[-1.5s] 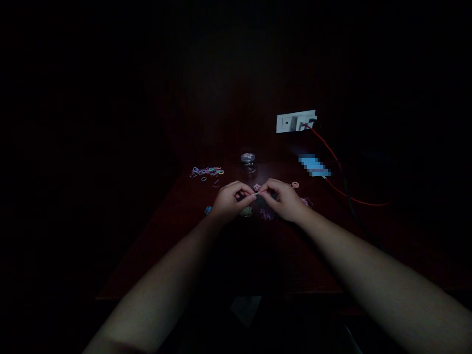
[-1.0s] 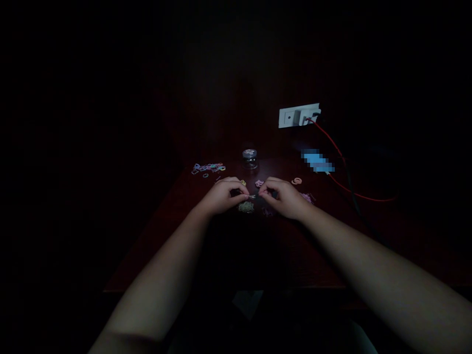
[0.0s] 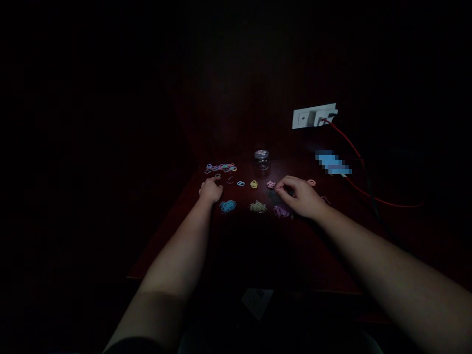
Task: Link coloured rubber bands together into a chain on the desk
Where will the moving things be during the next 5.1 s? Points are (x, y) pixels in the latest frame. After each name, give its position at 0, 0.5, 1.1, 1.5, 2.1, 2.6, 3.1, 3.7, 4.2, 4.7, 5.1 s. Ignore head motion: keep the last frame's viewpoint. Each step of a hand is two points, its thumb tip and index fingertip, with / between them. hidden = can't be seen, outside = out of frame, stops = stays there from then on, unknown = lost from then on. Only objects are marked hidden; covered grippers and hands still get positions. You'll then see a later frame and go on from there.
thin purple rubber band: hidden (229, 179) (231, 175) (273, 183) (273, 184) (274, 184) (274, 184) (274, 184) (273, 183) (288, 198) (287, 203)
left hand: (221, 186)/(220, 179) (226, 179)/(225, 178) (229, 175)/(229, 178) (268, 182)/(267, 183) (269, 185)/(269, 186) (269, 184)/(268, 186) (269, 184)/(269, 186) (269, 184)/(270, 186) (266, 182)/(268, 185) (226, 184)/(229, 181) (230, 184)/(231, 180)
right hand: (278, 190)/(277, 193) (278, 189)/(278, 192) (285, 181)/(283, 186) (278, 187)/(275, 183) (280, 186)/(277, 188) (280, 187)/(278, 188) (280, 186)/(279, 188) (280, 187)/(278, 189) (280, 186)/(278, 189) (292, 198)/(292, 201) (293, 205)/(294, 208)

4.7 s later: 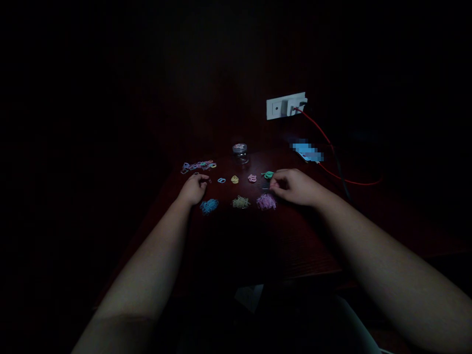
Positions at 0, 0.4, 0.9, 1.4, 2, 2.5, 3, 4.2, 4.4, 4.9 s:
thin pink rubber band: hidden hidden (209, 180) (257, 182) (258, 181) (257, 183) stops
left hand: (206, 183)/(209, 179) (210, 182)/(211, 178) (208, 178)/(207, 181) (255, 183)/(257, 183) (251, 181)/(255, 179) (253, 185)/(256, 185) (252, 185)/(254, 184) (254, 186)/(253, 190) stops
right hand: (274, 189)/(274, 192) (274, 196)/(276, 199) (277, 175)/(276, 179) (260, 185)/(258, 183) (263, 182)/(262, 185) stops

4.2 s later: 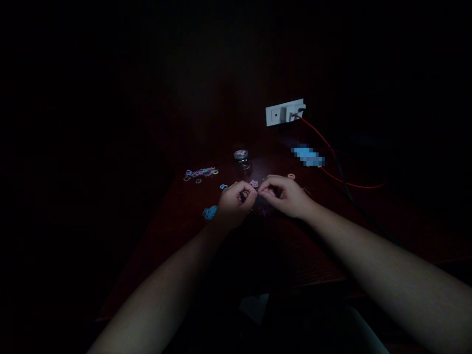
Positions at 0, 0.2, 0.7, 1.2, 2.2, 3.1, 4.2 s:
thin pink rubber band: (257, 192) (258, 192) (258, 192) (258, 191) (303, 187) hidden hidden
left hand: (255, 192)/(255, 197) (254, 193)/(254, 197) (253, 192)/(252, 197) (253, 193)/(252, 197) (248, 190)/(248, 195) (245, 188)/(245, 194) (210, 184)/(212, 181)
right hand: (261, 195)/(260, 195) (263, 193)/(262, 196) (261, 191)/(263, 194) (263, 191)/(263, 194) (307, 188)/(308, 189) (308, 179)/(304, 183) (258, 182)/(260, 187)

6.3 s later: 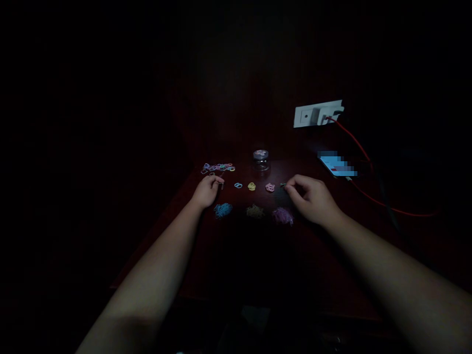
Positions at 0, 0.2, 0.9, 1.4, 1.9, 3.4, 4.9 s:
thin yellow-green rubber band: (223, 183) (224, 181) (248, 182) (269, 197) (273, 198) (254, 206) hidden
left hand: (218, 182)/(223, 182) (216, 181)/(223, 180) (247, 183)/(243, 179) (264, 195)/(262, 192) (271, 202)/(272, 198) (253, 204)/(253, 206) (226, 187)/(225, 190)
right hand: (287, 188)/(287, 193) (286, 188)/(287, 193) (278, 197)/(273, 187) (276, 198)/(275, 197) (277, 200)/(275, 203) (281, 199)/(281, 203) (282, 197)/(284, 201)

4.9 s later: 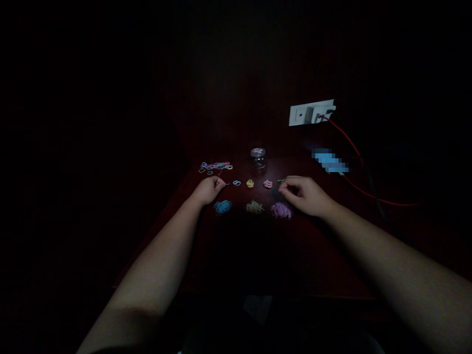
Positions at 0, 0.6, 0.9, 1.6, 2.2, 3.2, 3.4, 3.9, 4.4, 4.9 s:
thin pale rubber band: (227, 184) (256, 186) (262, 193) (264, 192) (267, 194) (266, 195) (267, 195) (267, 193) (267, 192) hidden
left hand: (225, 184)/(223, 187) (252, 187)/(251, 189) (259, 191)/(256, 194) (261, 191)/(261, 191) (263, 195)/(263, 194) (262, 197)/(263, 196) (261, 197)/(262, 197) (263, 195)/(264, 197) (262, 195)/(262, 196) (233, 181)/(233, 179)
right hand: (280, 191)/(282, 195) (277, 193)/(273, 186) (269, 198)/(266, 194) (270, 195)/(270, 196) (270, 194)/(269, 195) (270, 196)/(270, 198) (270, 196)/(269, 198) (270, 196)/(270, 199) (273, 194)/(272, 198) (290, 181)/(287, 183)

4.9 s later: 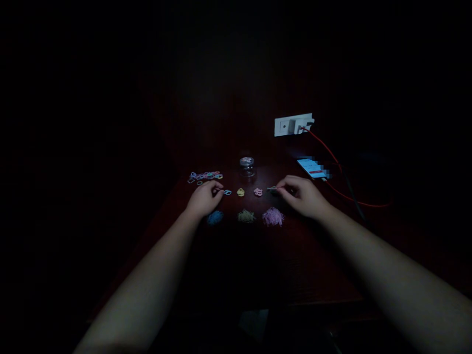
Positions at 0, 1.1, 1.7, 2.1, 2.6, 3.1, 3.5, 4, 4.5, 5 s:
thin lilac rubber band: hidden hidden hidden (218, 181) (262, 192) stops
left hand: (223, 191)/(223, 189) (206, 191)/(203, 178) unknown
right hand: (279, 190)/(276, 192) (312, 194)/(312, 197) (312, 187)/(313, 191) (291, 191)/(289, 191) (267, 197)/(263, 192) (267, 195)/(265, 195) (268, 195)/(265, 195) (266, 196)/(264, 197) (268, 194)/(266, 196) (267, 200)/(265, 198)

